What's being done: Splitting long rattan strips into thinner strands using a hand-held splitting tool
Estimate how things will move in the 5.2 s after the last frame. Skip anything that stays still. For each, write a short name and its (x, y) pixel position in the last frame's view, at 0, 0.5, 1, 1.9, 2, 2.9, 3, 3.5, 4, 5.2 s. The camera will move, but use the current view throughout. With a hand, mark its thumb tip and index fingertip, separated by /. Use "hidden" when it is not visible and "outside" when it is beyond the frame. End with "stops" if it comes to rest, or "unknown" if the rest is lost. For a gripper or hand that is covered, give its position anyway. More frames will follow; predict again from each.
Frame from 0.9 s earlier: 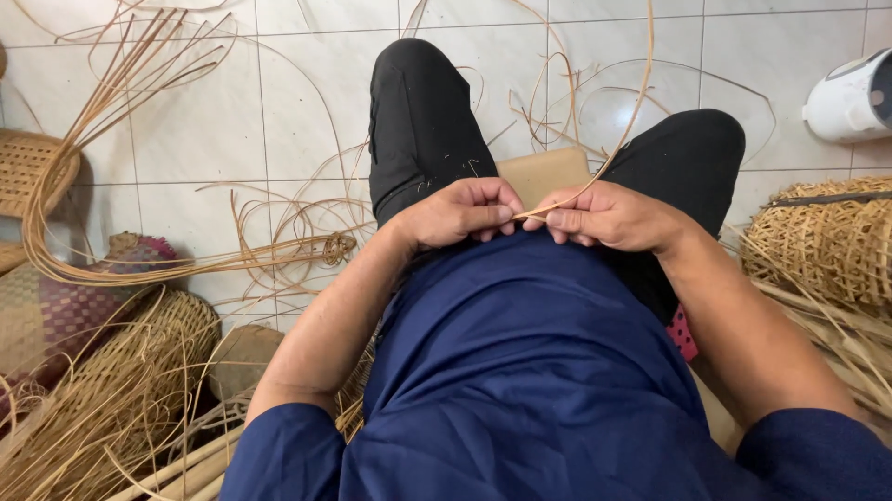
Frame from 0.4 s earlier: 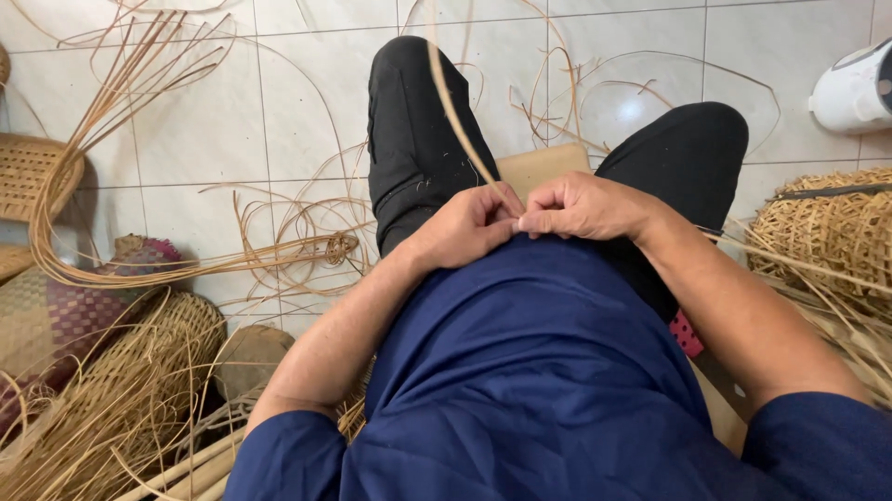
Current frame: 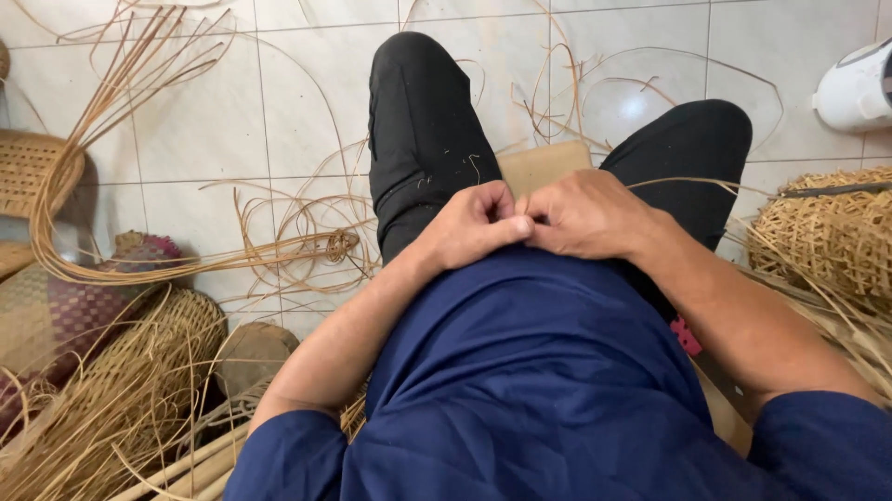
long thin rattan strip: (530, 218) (511, 217) (508, 232) (497, 226) (496, 235) (500, 245) (501, 245) (627, 167) (589, 198) (760, 116)
left hand: (529, 225)/(512, 223) (505, 205)/(509, 194) (486, 226)/(502, 214) (492, 222)/(478, 250) (482, 234)/(468, 258) (439, 272)/(426, 298) (441, 272)/(428, 297) (386, 250)/(399, 256) (88, 195)/(79, 193) (65, 130)/(74, 120)
right hand: (509, 232)/(539, 236) (521, 220)/(536, 229) (521, 230)/(530, 241) (503, 229)/(517, 235) (503, 233)/(517, 239) (516, 237)/(528, 244) (520, 231)/(532, 243) (657, 172)/(640, 175) (610, 202)/(591, 196) (882, 156)/(855, 160)

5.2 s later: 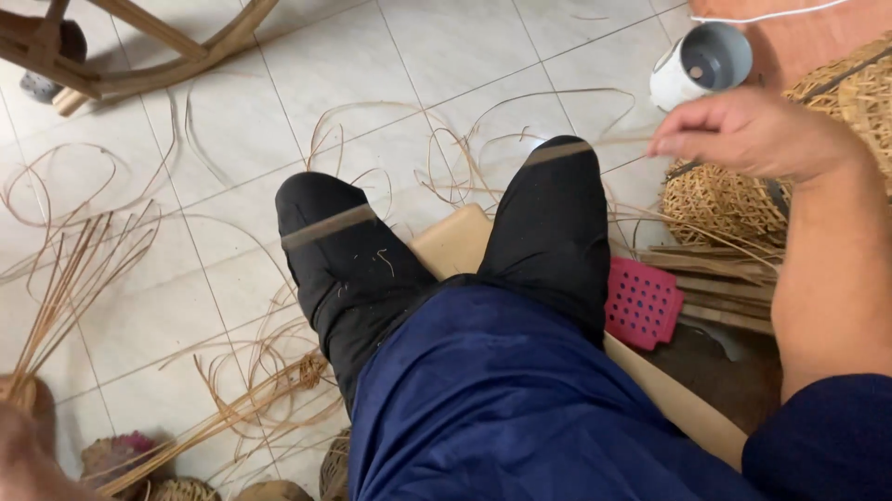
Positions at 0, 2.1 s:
left hand: (4, 371)/(12, 358) (248, 183)/outside

